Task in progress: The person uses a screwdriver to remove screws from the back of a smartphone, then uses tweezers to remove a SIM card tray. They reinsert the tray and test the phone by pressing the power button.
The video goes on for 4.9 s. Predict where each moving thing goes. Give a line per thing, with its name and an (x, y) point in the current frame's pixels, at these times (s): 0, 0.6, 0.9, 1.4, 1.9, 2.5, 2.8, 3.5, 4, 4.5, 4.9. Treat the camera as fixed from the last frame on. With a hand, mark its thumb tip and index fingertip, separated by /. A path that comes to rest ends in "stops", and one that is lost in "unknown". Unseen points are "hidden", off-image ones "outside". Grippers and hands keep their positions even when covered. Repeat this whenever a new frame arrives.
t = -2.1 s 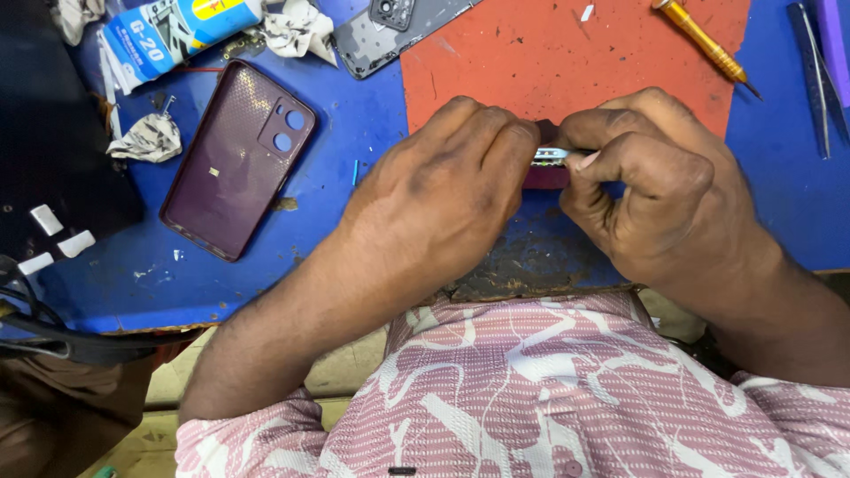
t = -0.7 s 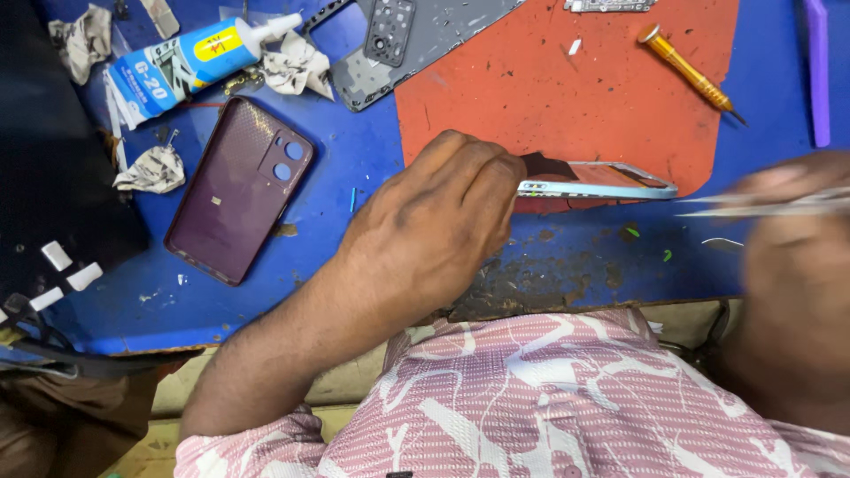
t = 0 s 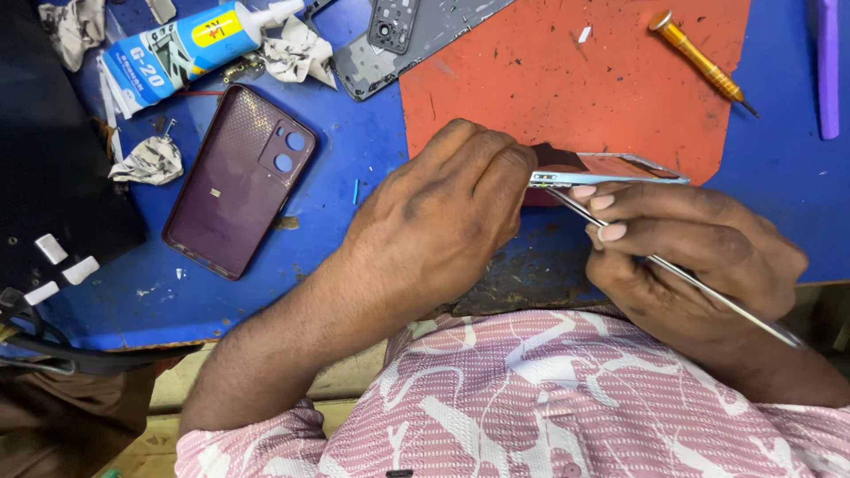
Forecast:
light blue smartphone: (582, 175) (580, 177) (582, 177) (585, 180) (588, 178) (556, 178) (559, 176) (560, 177) (575, 177) (595, 170) (588, 174)
metal tweezers: (675, 268) (664, 271) (668, 271) (787, 129) (762, 142) (672, 270) (667, 267) (667, 265) (741, 222) (814, 133) (746, 110)
left hand: (515, 199)/(520, 171) (514, 199)/(518, 175) (514, 201)/(521, 175) (515, 198)/(526, 172) (513, 192)/(527, 166) (517, 198)/(520, 174) (518, 197)/(522, 172) (518, 194)/(524, 172) (520, 192)/(525, 169) (516, 176)/(532, 155) (510, 182)/(520, 161)
right hand: (588, 223)/(625, 219) (577, 226)/(612, 218) (584, 223)/(619, 219) (725, 123)/(747, 117) (709, 124)/(717, 127) (604, 213)/(638, 223) (600, 210)/(629, 219) (596, 209)/(628, 215) (648, 203)/(678, 194) (794, 191)/(818, 175) (736, 251)/(756, 248)

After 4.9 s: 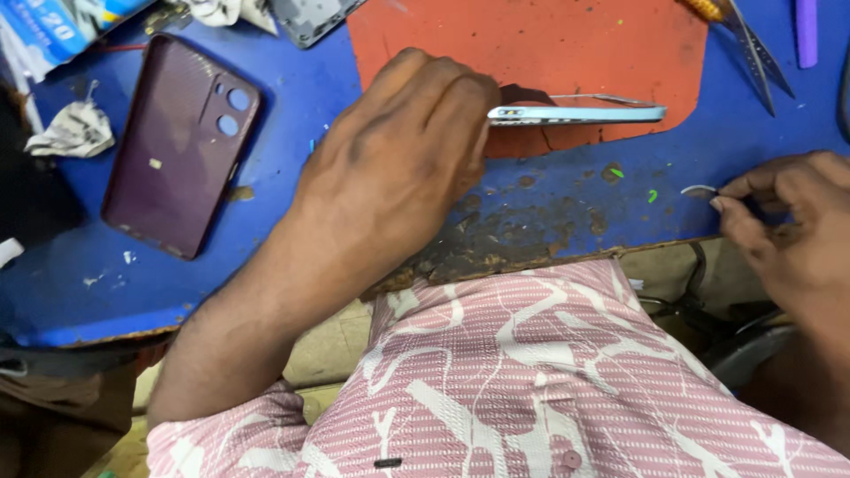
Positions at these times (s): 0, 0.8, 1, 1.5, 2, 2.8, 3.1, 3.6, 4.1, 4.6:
light blue smartphone: (558, 114) (548, 117) (524, 119) stops
small scalpel blade: (704, 191) (592, 152) (542, 132) (538, 128) (534, 131) (535, 132) (535, 131) (540, 132) (536, 128) (534, 128)
left hand: (474, 130)/(483, 104) (471, 135)/(471, 117) (479, 146)/(476, 114) (479, 146)/(479, 109) (478, 141)/(484, 104) (480, 139)/(482, 106) (481, 141)/(483, 108) stops
right hand: (716, 201)/(736, 195) (628, 172)/(630, 151) (567, 132)/(575, 114) (560, 131)/(566, 109) (555, 143)/(563, 122) (554, 138)/(563, 123) (551, 139)/(564, 123) (558, 147)/(572, 126) (559, 137)/(568, 118) (553, 137)/(564, 117)

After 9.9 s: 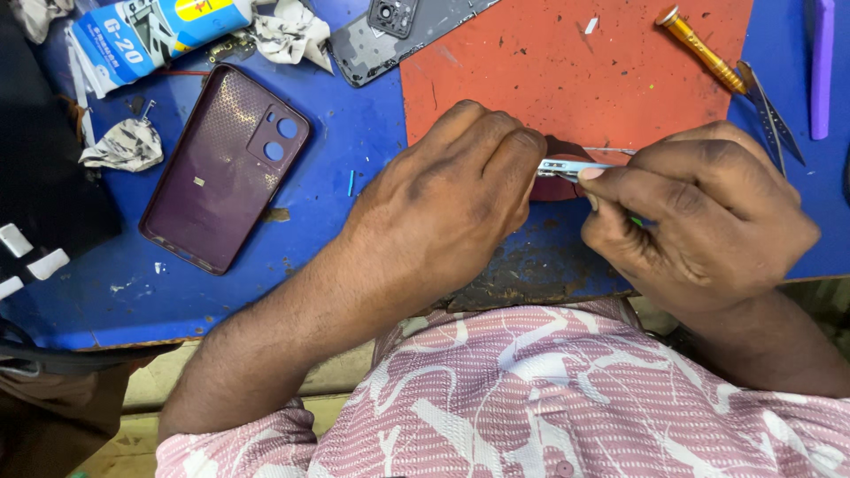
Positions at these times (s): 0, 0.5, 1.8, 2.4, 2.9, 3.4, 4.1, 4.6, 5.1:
small scalpel blade: (571, 179) (570, 179) (573, 180) (571, 178) (577, 179) (573, 179) (576, 179) (572, 178) (614, 183)
right hand: (591, 188)/(602, 173) (590, 191)/(602, 173) (590, 194)/(603, 175) (588, 192)/(602, 173) (596, 190)/(611, 174) (590, 193)/(603, 174) (591, 194)/(608, 174) (590, 188)/(603, 172) (640, 177)/(656, 165)

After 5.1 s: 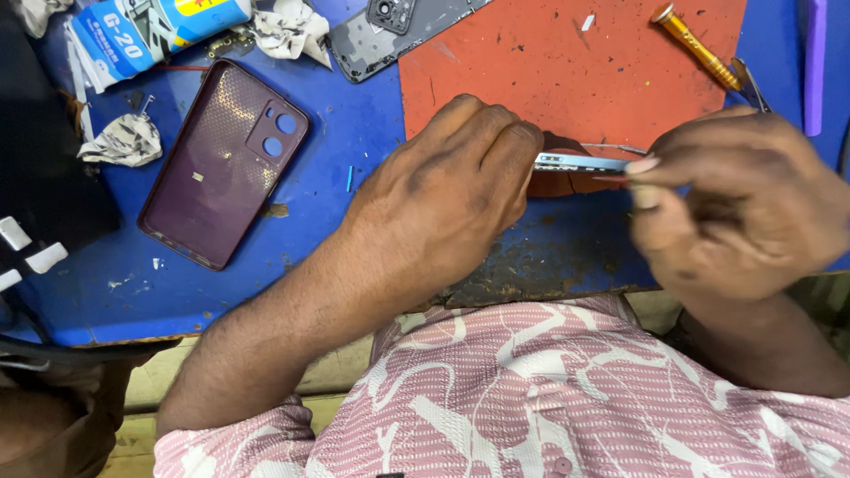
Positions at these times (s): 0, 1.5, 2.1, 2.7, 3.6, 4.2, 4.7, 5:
light blue smartphone: (579, 163) (605, 166) (597, 163) (599, 162) (597, 160) (568, 155) stops
metal tweezers: (753, 88) outside (779, 129) (764, 124) (793, 124) (697, 244) (687, 240) (684, 240)
small scalpel blade: (614, 178) (665, 139) stops
right hand: (639, 171)/(655, 159) (804, 136)/(819, 122) (699, 100)/(716, 99) (701, 94)/(718, 93) (716, 98)/(735, 97) (584, 187)/(622, 189) (586, 185)/(613, 184) (583, 188)/(610, 185)

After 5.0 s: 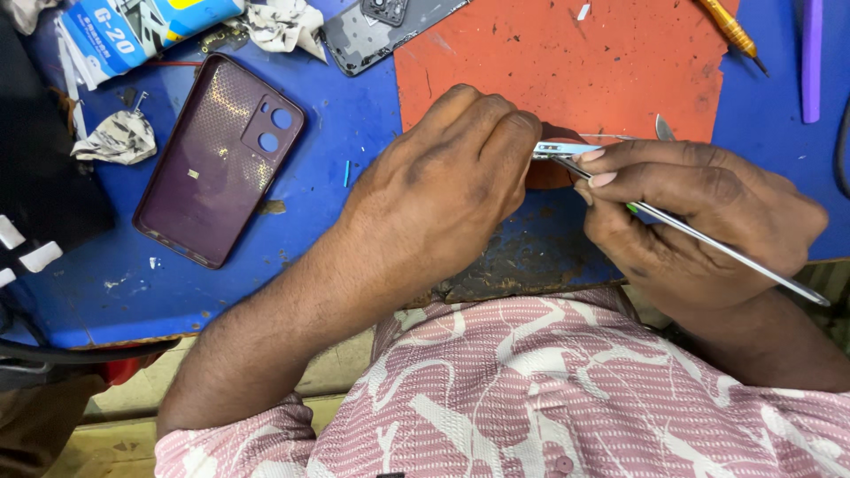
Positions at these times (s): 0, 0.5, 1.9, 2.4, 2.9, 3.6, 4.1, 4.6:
light blue smartphone: (568, 149) (572, 151) (577, 154) (589, 150) (595, 145) (591, 143) (566, 144) (547, 142)
metal tweezers: (691, 231) (691, 232) (720, 244) (634, 257) (603, 239) (688, 259) (653, 214) (607, 215)
right hand: (586, 181)/(614, 177) (578, 184)/(618, 179) (627, 200)/(645, 187) (570, 207)/(589, 206) (570, 199)/(572, 208) (609, 171)/(629, 153) (599, 156)/(607, 140) (597, 156)/(573, 143)

